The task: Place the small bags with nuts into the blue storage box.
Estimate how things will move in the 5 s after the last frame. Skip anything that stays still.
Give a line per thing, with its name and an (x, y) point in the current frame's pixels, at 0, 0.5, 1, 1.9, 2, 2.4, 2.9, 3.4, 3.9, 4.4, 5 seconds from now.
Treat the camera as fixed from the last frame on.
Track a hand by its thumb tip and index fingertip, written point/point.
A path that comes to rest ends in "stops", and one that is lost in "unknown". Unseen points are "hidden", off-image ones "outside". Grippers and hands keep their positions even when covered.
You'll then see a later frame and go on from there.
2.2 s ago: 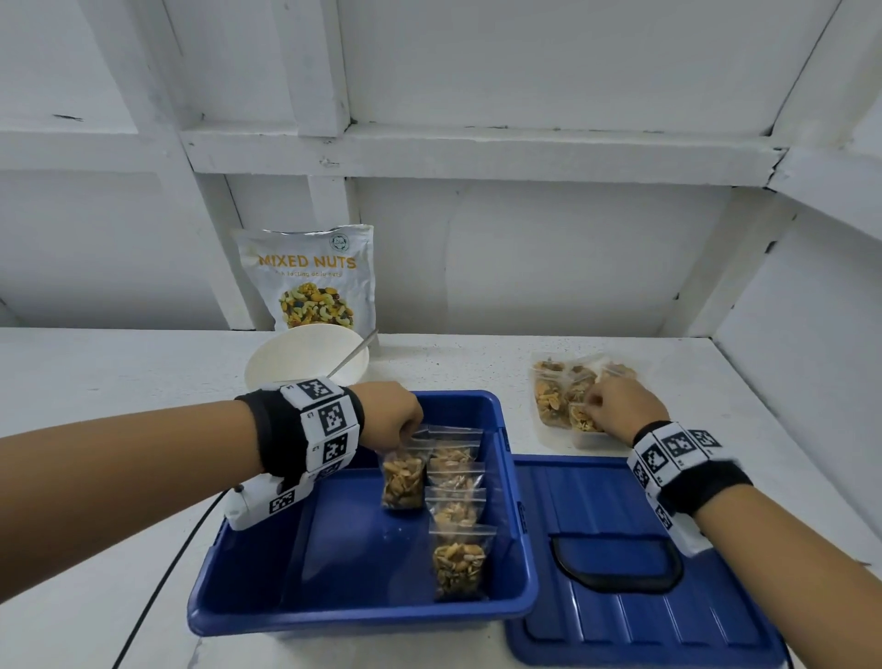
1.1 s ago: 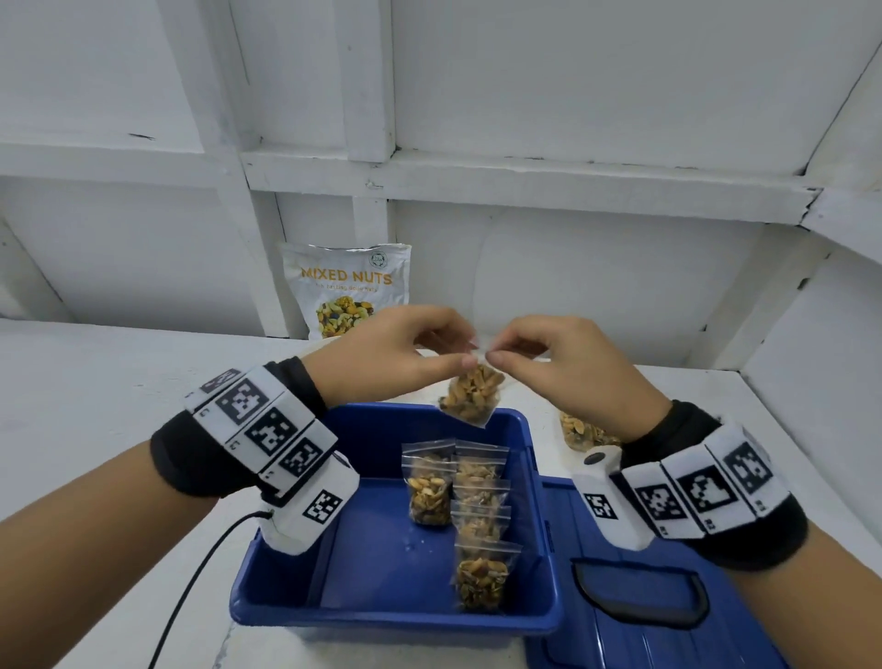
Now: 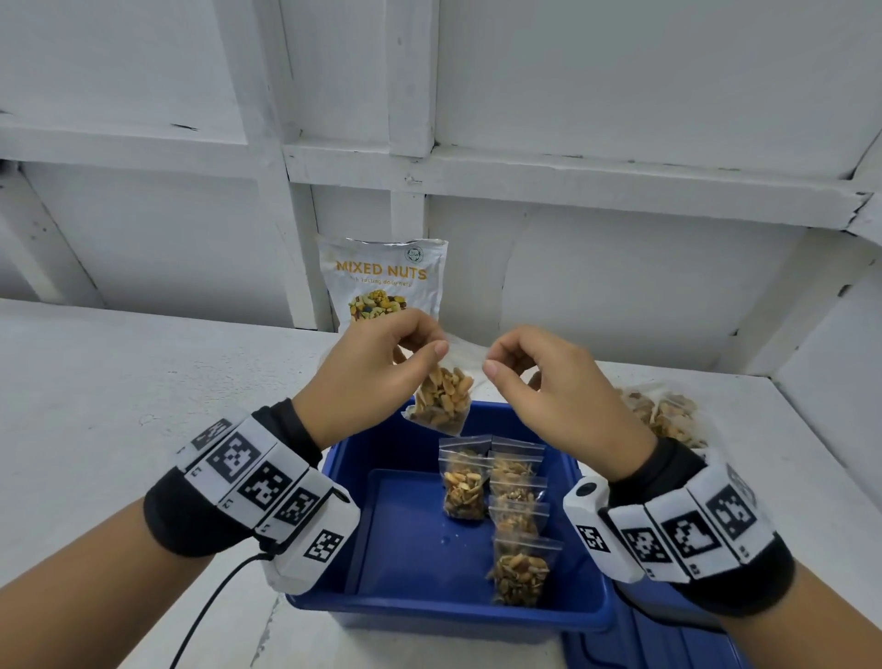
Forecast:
small clear bag of nuts: (442, 393) (455, 387) (466, 390) (494, 399) (497, 397) (486, 471) (492, 503) (481, 507) stops
small clear bag of nuts: hidden hidden hidden hidden hidden hidden (684, 447) (645, 398) (525, 403) (480, 391) (488, 392)
left hand: (448, 340)/(449, 352) (454, 346)/(457, 353) (465, 346)/(466, 350) (476, 362)/(475, 367) (479, 362)/(479, 369) (471, 440)/(471, 444) (459, 463)/(464, 468) (481, 464)/(472, 456) (510, 355)/(512, 360) (469, 344)/(471, 354) (471, 349)/(472, 355)
right hand: (483, 360)/(484, 364) (487, 351)/(484, 360) (486, 352)/(484, 362) (481, 365)/(482, 376) (484, 366)/(485, 376) (631, 390)/(626, 390) (691, 447)/(681, 451) (650, 364)/(641, 369) (523, 360)/(512, 368) (502, 361)/(495, 361) (509, 358)/(511, 368)

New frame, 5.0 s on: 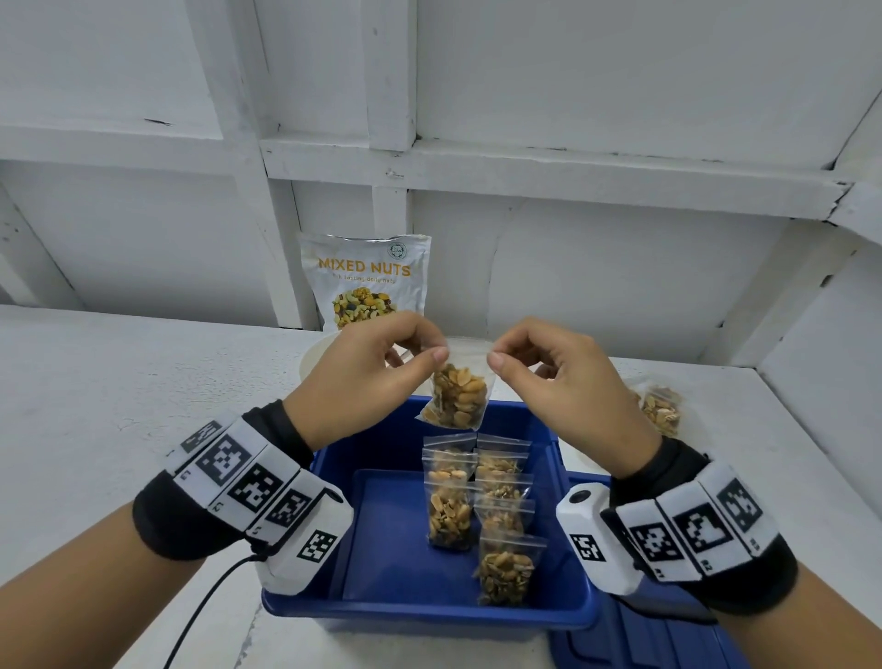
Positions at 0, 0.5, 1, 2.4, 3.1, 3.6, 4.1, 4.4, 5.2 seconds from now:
small clear bag of nuts: (458, 392) (462, 401) (479, 402) (471, 534) stops
small clear bag of nuts: hidden hidden hidden (660, 410) (577, 390) (485, 400) (474, 401) (471, 406) (477, 409)
left hand: (447, 347)/(449, 353) (460, 356)/(462, 360) (471, 357)/(472, 363) (466, 500)/(466, 499) (508, 389)/(508, 377) (468, 352)/(470, 356) (461, 351)/(462, 355) (463, 352)/(464, 361) (482, 365)/(481, 373)
right hand: (488, 355)/(489, 365) (487, 361)/(484, 369) (487, 364)/(481, 373) (653, 407)/(661, 435) (593, 353)/(590, 363) (505, 350)/(504, 362) (507, 359)/(508, 370) (502, 364)/(499, 375) (490, 371)/(486, 379)

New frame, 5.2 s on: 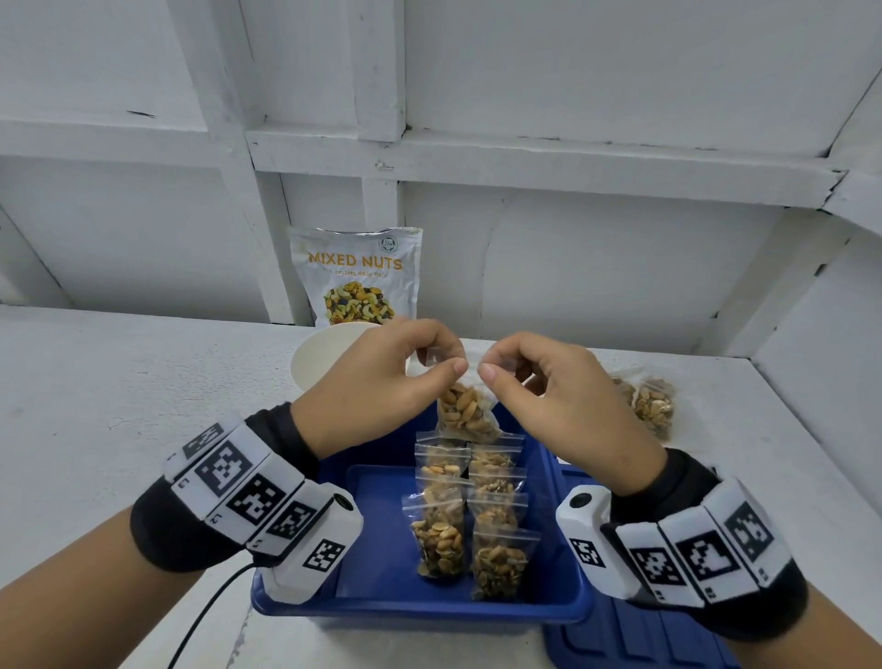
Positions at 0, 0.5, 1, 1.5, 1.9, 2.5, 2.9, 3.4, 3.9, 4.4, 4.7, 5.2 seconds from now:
small clear bag of nuts: (464, 404) (475, 425) (449, 519) (446, 570) stops
small clear bag of nuts: hidden hidden hidden (592, 414) (599, 395) (493, 376) (465, 381) (463, 394) (454, 399) (457, 403) (463, 411) (464, 426)
left hand: (471, 359)/(470, 367) (486, 383)/(487, 392) (458, 497)/(457, 498) (440, 529)/(440, 533) (458, 515)/(455, 506) (470, 322)/(475, 321) (452, 335)/(458, 337) (450, 351)/(458, 352) (451, 345)/(453, 354) (458, 352)/(460, 360) (470, 364)/(468, 374) (473, 383)/(467, 395)
right hand: (480, 365)/(476, 373) (483, 386)/(484, 397) (587, 372)/(582, 377) (604, 394)/(605, 396) (616, 363)/(614, 368) (524, 335)/(526, 333) (498, 341)/(496, 340) (489, 355)/(486, 361) (479, 357)/(479, 365) (476, 360)/(476, 368) (476, 365)/(474, 374) (472, 387)/(469, 392)

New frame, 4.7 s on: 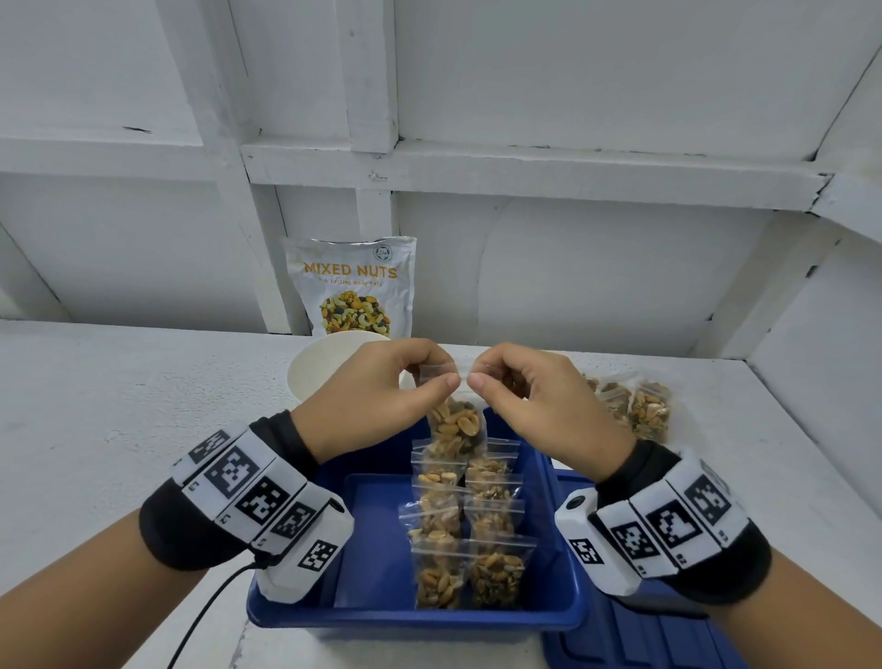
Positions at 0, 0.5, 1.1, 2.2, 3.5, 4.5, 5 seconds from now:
small clear bag of nuts: (455, 419) (459, 433) (384, 469) (375, 454) stops
small clear bag of nuts: hidden hidden (615, 419) (542, 359) (415, 382) (418, 395) (416, 396)
left hand: (461, 372)/(459, 382) (464, 391)/(460, 403) (382, 439)/(381, 444) (395, 401)/(393, 397) (402, 339)/(407, 347) (417, 344)/(421, 347) (420, 347)/(421, 355)
right hand: (468, 373)/(466, 382) (464, 395)/(462, 400) (620, 402)/(593, 389) (542, 321)/(539, 319) (448, 347)/(446, 356) (435, 353)/(434, 361) (426, 354)/(427, 358)

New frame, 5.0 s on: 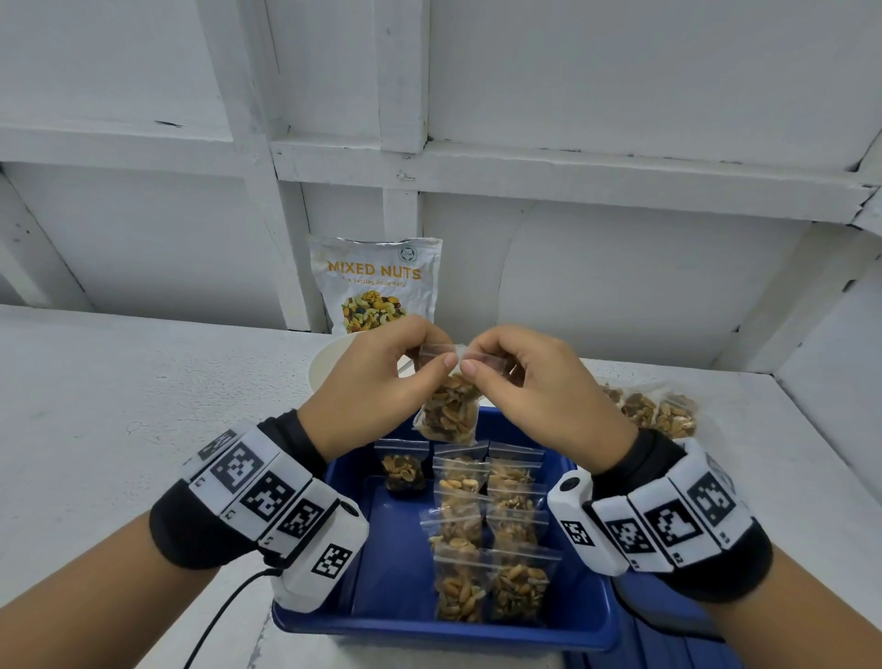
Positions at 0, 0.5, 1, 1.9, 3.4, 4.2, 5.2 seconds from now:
small clear bag of nuts: (449, 403) (447, 413) (401, 487) (405, 490) (413, 493) stops
small clear bag of nuts: hidden hidden (606, 411) (602, 376) (464, 397) (465, 414) (466, 430)
left hand: (455, 354)/(456, 361) (446, 379)/(440, 387) (403, 459)/(402, 464) (404, 453)/(407, 450) (446, 355)/(458, 353) (453, 359)/(458, 371) (476, 384)/(472, 385)
right hand: (460, 361)/(461, 364) (494, 360)/(487, 362) (607, 390)/(608, 362) (608, 342)/(603, 348) (493, 360)/(496, 373) (490, 370)/(485, 378) (481, 387)/(479, 396)

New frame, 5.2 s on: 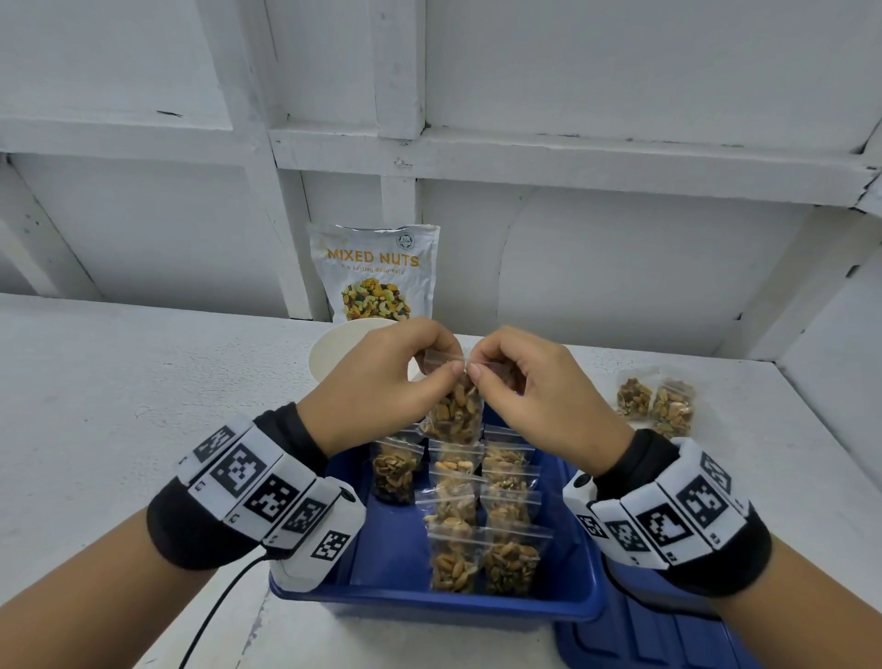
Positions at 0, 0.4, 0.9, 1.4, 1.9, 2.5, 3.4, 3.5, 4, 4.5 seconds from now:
small clear bag of nuts: (453, 406) (450, 407) (454, 423) (383, 496) (387, 495) (393, 497) (382, 493) stops
small clear bag of nuts: (671, 412) (671, 412) (671, 412) (671, 413) (671, 413) (617, 365) (433, 376) (425, 371) (432, 374) (425, 390)
left hand: (464, 362)/(461, 364) (461, 363)/(453, 369) (440, 379)/(433, 386) (383, 466)/(384, 471) (386, 463)/(390, 464) (395, 454)/(399, 449) (430, 339)/(435, 344) (423, 333)/(429, 337) (435, 342)/(431, 350) (429, 347)/(429, 353)
right hand: (470, 366)/(468, 375) (465, 366)/(467, 375) (465, 389)/(493, 398) (631, 392)/(627, 389) (688, 403)/(686, 392) (624, 331)/(618, 335) (452, 337)/(448, 340) (457, 339)/(454, 341) (466, 346)/(465, 352) (455, 347)/(453, 356)

